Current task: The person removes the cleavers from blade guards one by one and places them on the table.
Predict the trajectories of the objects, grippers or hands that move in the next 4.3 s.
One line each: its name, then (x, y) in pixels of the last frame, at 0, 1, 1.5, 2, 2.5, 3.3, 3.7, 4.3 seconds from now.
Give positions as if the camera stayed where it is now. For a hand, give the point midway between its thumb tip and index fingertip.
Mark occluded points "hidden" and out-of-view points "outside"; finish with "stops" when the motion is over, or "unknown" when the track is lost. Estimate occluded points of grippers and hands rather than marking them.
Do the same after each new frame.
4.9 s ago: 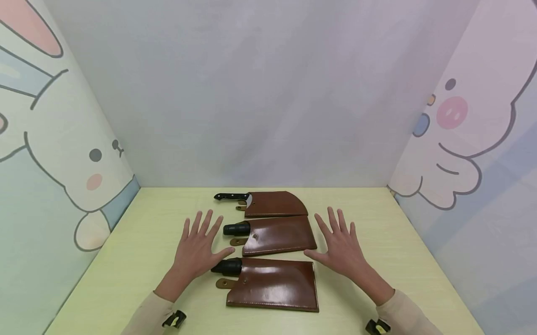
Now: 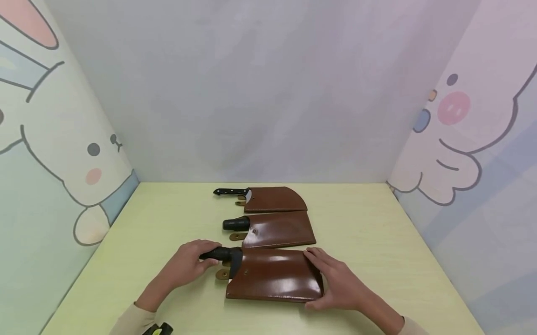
black-bladed cleaver: (234, 258) (229, 265) (227, 267) (223, 267) (218, 268) (210, 270) (204, 272) (205, 279)
rectangular brown leather blade guard: (276, 274) (285, 273) (288, 275) (293, 276) (297, 278) (308, 277) (316, 279) (320, 284)
left hand: (218, 259) (203, 256) (198, 257) (192, 259) (186, 260) (175, 264) (168, 266) (169, 272)
right hand: (306, 282) (313, 281) (317, 282) (320, 284) (324, 285) (337, 287) (346, 289) (349, 291)

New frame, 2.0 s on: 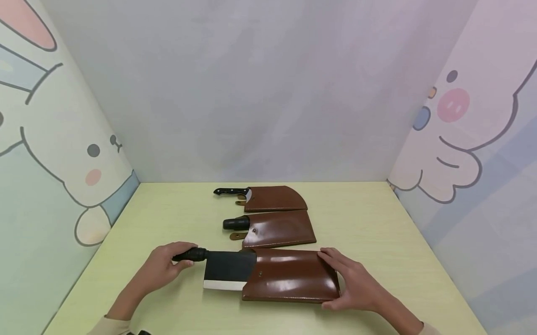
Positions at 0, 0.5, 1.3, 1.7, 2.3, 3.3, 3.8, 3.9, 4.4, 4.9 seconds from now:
black-bladed cleaver: (223, 267) (218, 268) (211, 269) (205, 272) (205, 278) (205, 282) stops
rectangular brown leather blade guard: (293, 275) (297, 277) (308, 276) (316, 278) (320, 282) stops
left hand: (192, 258) (186, 260) (175, 264) (169, 266) (170, 272) (172, 279) (186, 257) (191, 251) (217, 229) (234, 226)
right hand: (321, 282) (324, 283) (338, 286) (346, 288) (349, 290) (346, 295) (340, 271) (338, 264) (321, 240) (305, 234)

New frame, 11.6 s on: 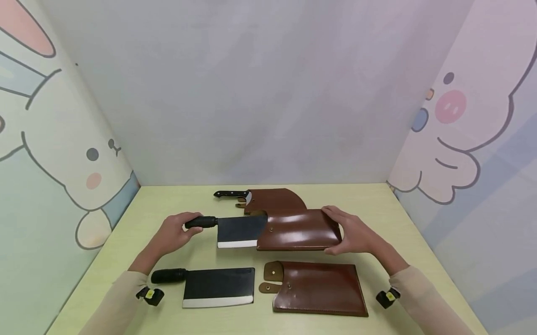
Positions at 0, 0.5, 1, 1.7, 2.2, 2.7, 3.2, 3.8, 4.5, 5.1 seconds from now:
black-bladed cleaver: (234, 230) (228, 229) (220, 230) (217, 238) stops
rectangular brown leather blade guard: (300, 230) (306, 230) (313, 231) (318, 235) (317, 236) stops
left hand: (199, 226) (190, 227) (180, 229) (179, 234) (180, 235) (182, 238) (181, 237) (188, 220) (212, 194) (221, 192)
right hand: (324, 232) (330, 233) (338, 234) (341, 237) (339, 237) (338, 239) (337, 241) (331, 226) (305, 205) (297, 201)

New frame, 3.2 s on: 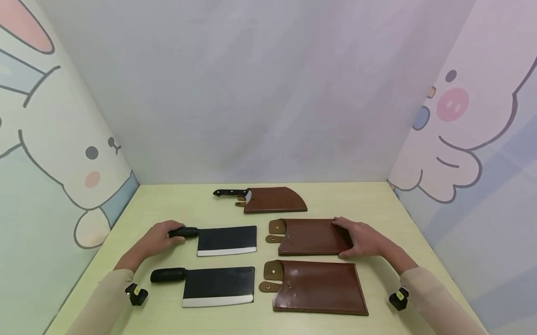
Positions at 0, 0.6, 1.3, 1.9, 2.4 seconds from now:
left hand: (181, 236) (188, 219) (212, 193) (220, 191) (224, 194)
right hand: (337, 240) (331, 225) (305, 204) (297, 200) (294, 203)

